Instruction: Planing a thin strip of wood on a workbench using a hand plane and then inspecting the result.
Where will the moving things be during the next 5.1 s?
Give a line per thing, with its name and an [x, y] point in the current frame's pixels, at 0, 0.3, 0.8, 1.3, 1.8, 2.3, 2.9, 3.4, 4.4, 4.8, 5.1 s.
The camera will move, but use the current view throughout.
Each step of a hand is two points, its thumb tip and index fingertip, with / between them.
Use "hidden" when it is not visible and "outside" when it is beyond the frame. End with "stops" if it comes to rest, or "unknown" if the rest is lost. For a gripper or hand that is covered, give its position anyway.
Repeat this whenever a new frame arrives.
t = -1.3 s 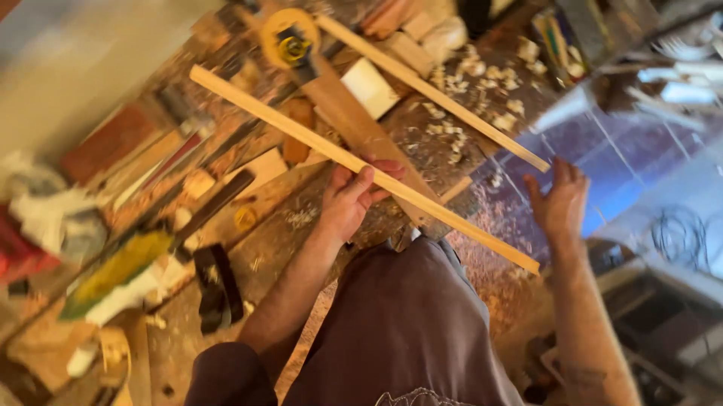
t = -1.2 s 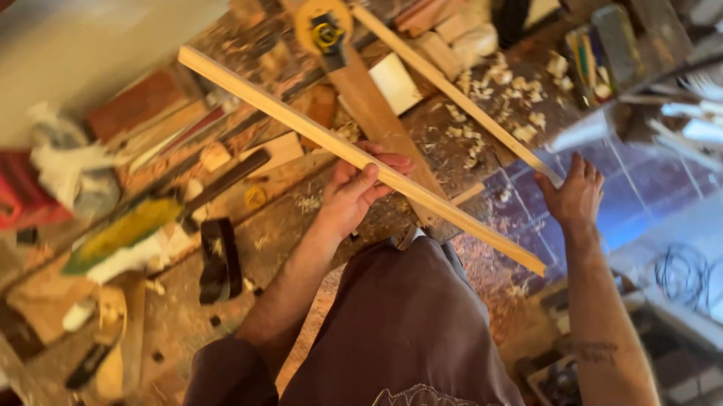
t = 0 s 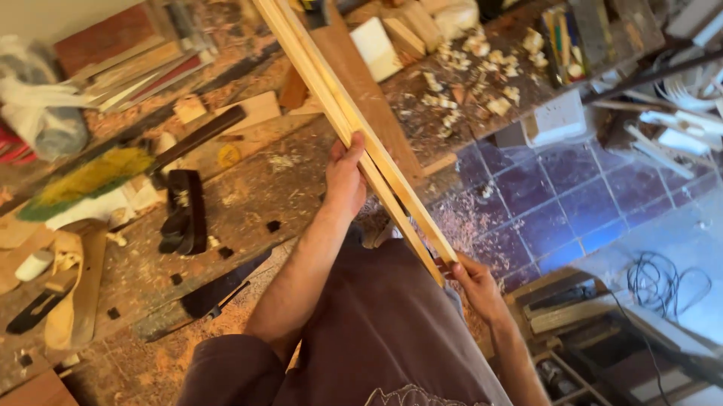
thin pale wooden strip: [342, 133] [283, 149] [356, 155] [705, 180] outside outside outside outside outside outside outside
thin pale wooden strip: [354, 118] [284, 144] [367, 160] outside outside outside outside outside outside outside outside
left hand: [364, 131]/[362, 129] [285, 159]/[297, 149] [369, 172]/[382, 170] outside outside outside outside outside outside outside outside
right hand: [454, 262]/[443, 250] [399, 273]/[398, 287] [410, 306]/[405, 311] [597, 331]/[592, 318] outside outside outside outside outside outside outside

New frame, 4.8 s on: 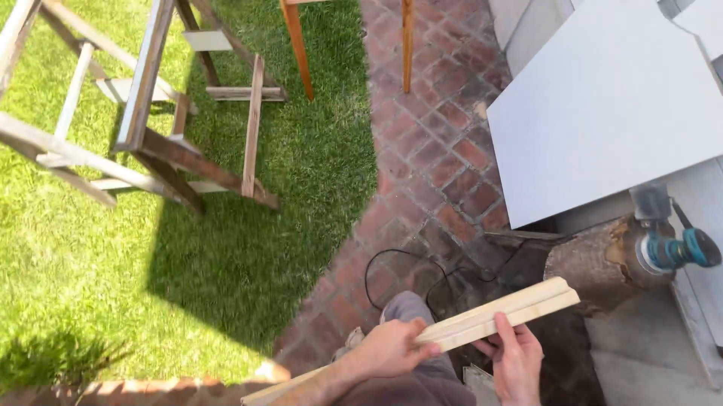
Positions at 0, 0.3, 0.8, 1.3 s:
thin pale wooden strip: [413, 336] [433, 174] outside outside
thin pale wooden strip: [420, 347] [442, 179] outside outside
left hand: [438, 348]/[416, 339] [452, 169]/[437, 175] outside outside
right hand: [500, 314]/[494, 311] [503, 157]/[499, 159] outside outside

